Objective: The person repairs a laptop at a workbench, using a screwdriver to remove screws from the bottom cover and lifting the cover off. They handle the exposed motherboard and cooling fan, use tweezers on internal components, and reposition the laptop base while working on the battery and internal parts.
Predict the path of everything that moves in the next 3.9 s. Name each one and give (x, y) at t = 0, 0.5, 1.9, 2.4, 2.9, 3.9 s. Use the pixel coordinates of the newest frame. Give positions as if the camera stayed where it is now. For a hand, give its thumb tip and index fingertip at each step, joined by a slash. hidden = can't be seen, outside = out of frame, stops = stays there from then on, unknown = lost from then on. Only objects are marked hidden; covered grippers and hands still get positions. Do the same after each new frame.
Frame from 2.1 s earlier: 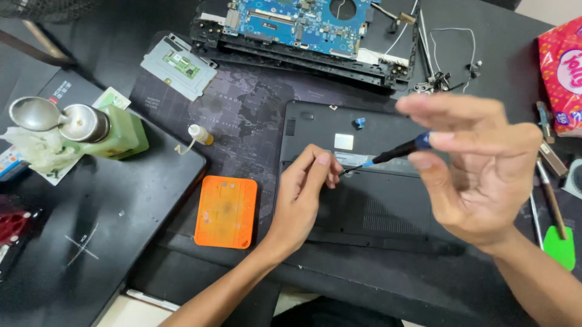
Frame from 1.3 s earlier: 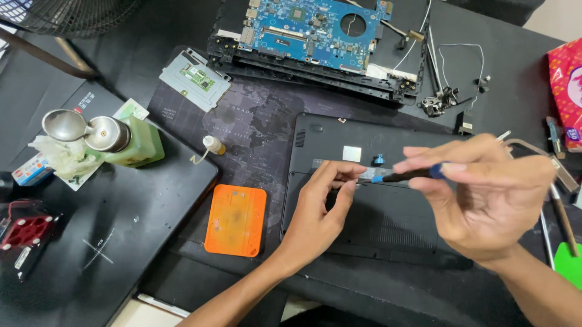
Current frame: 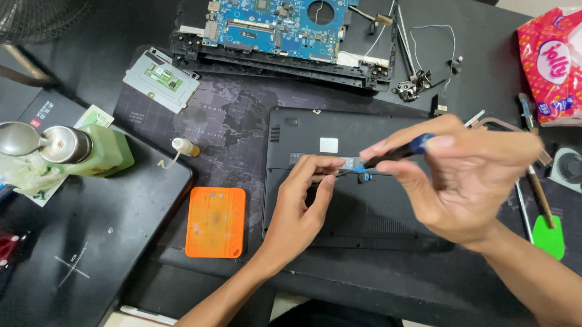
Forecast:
black and blue screwdriver: (387, 157) (396, 150) (458, 202) outside outside outside
small blue and black magnet: (365, 178) (365, 178) hidden outside (545, 147) (545, 147)
left hand: (332, 177)/(341, 164) (333, 177)/(342, 164) (447, 195)/(449, 186) (482, 199)/(483, 192) (483, 200)/(485, 195) (400, 266)/(430, 216)
right hand: (391, 160)/(437, 130) (399, 158)/(440, 122) (466, 214)/(465, 189) outside outside (464, 196)/(477, 166)

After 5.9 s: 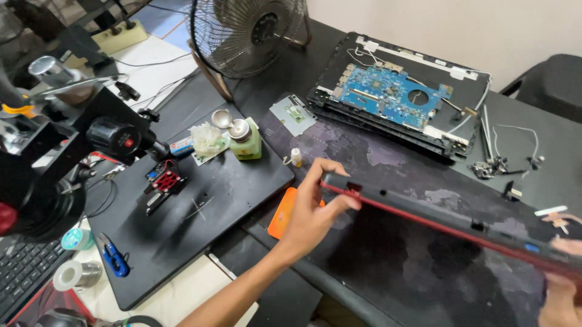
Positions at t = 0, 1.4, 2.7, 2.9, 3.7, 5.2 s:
red Acer laptop with black underside: (455, 223) outside outside outside stops
left hand: (357, 200)/(343, 178) outside outside outside (454, 196)/(437, 197) (445, 192)/(442, 184)
right hand: (546, 258)/(548, 249) outside outside outside (539, 243)/(540, 229) (464, 144)/(456, 141)

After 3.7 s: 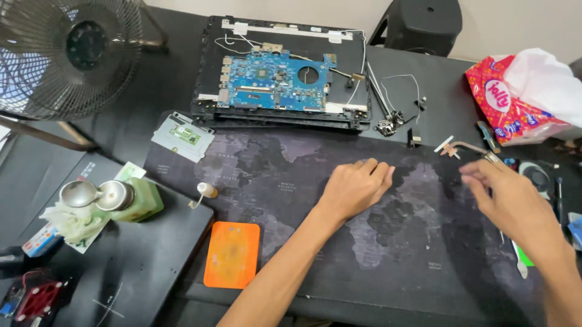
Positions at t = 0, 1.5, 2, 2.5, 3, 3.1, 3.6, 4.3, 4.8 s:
pair of metal hinge brackets: (384, 111) (384, 111) (384, 111) (384, 111) (384, 111) (384, 111) (419, 100) (416, 109) (416, 109)
small black speakers with white wire: (416, 125) (416, 125) (416, 125) (416, 125) (416, 125) (416, 125) (420, 130) (433, 125) (423, 141)
left hand: (391, 170)/(375, 176) (378, 163)/(373, 156) (374, 168)/(380, 151) (376, 169)/(377, 152) (379, 171)/(378, 156) stops
right hand: (466, 184)/(463, 170) (380, 106)/(370, 103) (373, 119)/(378, 112) (355, 141)/(371, 95) (411, 97)/(413, 79) (399, 107)/(411, 80) (407, 119)/(430, 101) (432, 117)/(444, 103) (422, 150)/(427, 126)

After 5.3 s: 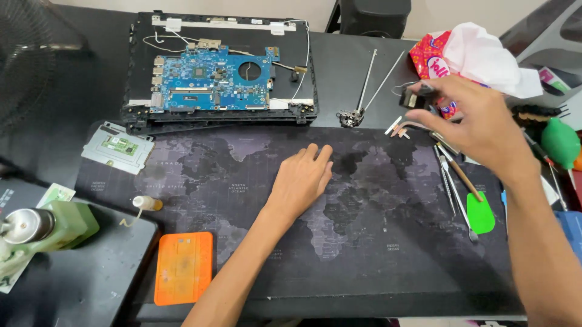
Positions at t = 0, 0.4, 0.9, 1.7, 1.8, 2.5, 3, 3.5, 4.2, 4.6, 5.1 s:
pair of metal hinge brackets: (357, 105) (357, 105) (347, 111) (341, 80) (308, 88) (132, 149) (127, 152) stops
small black speakers with white wire: (415, 98) (358, 107) (360, 114) (347, 95) (316, 99) hidden hidden hidden (180, 164) stops
bunch of tweezers, brush and metal spudger: (455, 182) (455, 182) (455, 182) (455, 182) (455, 182) (455, 182) (455, 182) (455, 182) (473, 169) (454, 167) (447, 168)
left hand: (329, 165)/(324, 155) (312, 171)/(306, 165) (301, 174)/(290, 158) (88, 208)/(43, 155) (52, 219)/outside (10, 226)/outside (65, 220)/(4, 176) (261, 194)/(248, 149) (379, 225)/(372, 191) (398, 229)/(388, 199) (433, 200)/(427, 180)
right hand: (409, 119)/(417, 89) (357, 121)/(354, 99) (368, 126)/(353, 111) (356, 97)/(333, 83) (326, 99)/(294, 88) (155, 172)/(124, 185) (182, 168)/(133, 177) (417, 188)/(423, 169) (478, 182)/(484, 170) (453, 184)/(465, 172) (455, 193)/(467, 176)

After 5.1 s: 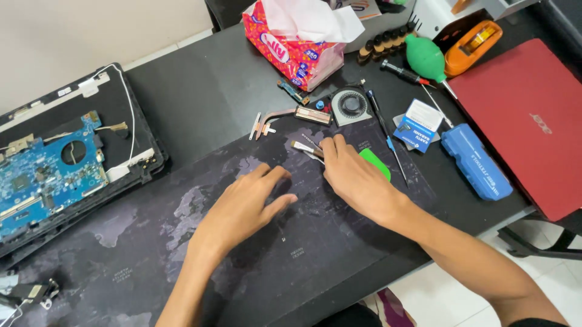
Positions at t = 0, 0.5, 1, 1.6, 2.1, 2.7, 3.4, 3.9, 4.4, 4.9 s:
bunch of tweezers, brush and metal spudger: (312, 150) (310, 159) (394, 82) (392, 103) stops
copper heatsink pipe: (291, 114) (299, 116) (318, 122) (330, 137) (362, 94) (348, 101) (357, 103) (362, 113) (159, 115) (41, 170)
laptop cooling fan: (351, 106) (351, 106) (351, 106) (351, 106) (351, 106) (346, 111) (363, 116) (359, 122) (149, 125) (33, 179)
left hand: (293, 201)/(286, 178) (291, 116)/(284, 99) (288, 134)/(299, 111) (303, 145)/(312, 125) (315, 139)/(297, 94) (255, 159)/(242, 134) (212, 188)/(203, 183) (201, 191)/(195, 182) (149, 193)/(154, 192) (117, 210)/(78, 218)
right hand: (329, 171)/(328, 151) (330, 175)/(326, 157) (397, 105)/(407, 75) (331, 149)/(327, 121) (369, 120)/(377, 97) (342, 124)/(357, 106) (357, 137)/(381, 116) (364, 134)/(375, 116) (166, 122)/(161, 98) (38, 172)/(40, 148)

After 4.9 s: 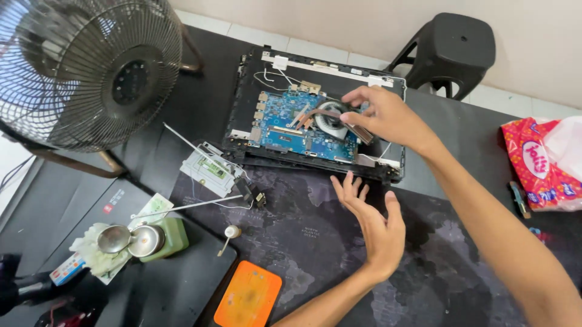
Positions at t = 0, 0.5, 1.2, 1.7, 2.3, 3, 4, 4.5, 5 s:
open laptop chassis with blue motherboard: (316, 118) (327, 111) (332, 112) (324, 111) (321, 106) (422, 113) hidden hidden hidden
left hand: (388, 192)/(351, 173) (364, 164)/(319, 151) (359, 159)/(313, 143) (350, 151)/(302, 135) (338, 145)/(293, 130) (443, 182)/(442, 161) outside outside outside
right hand: (344, 120)/(346, 101) (408, 41)/(392, 62) (425, 39)/(384, 68) (429, 48)/(385, 71) (421, 60)/(387, 73) (548, 320)/(518, 280) outside outside outside

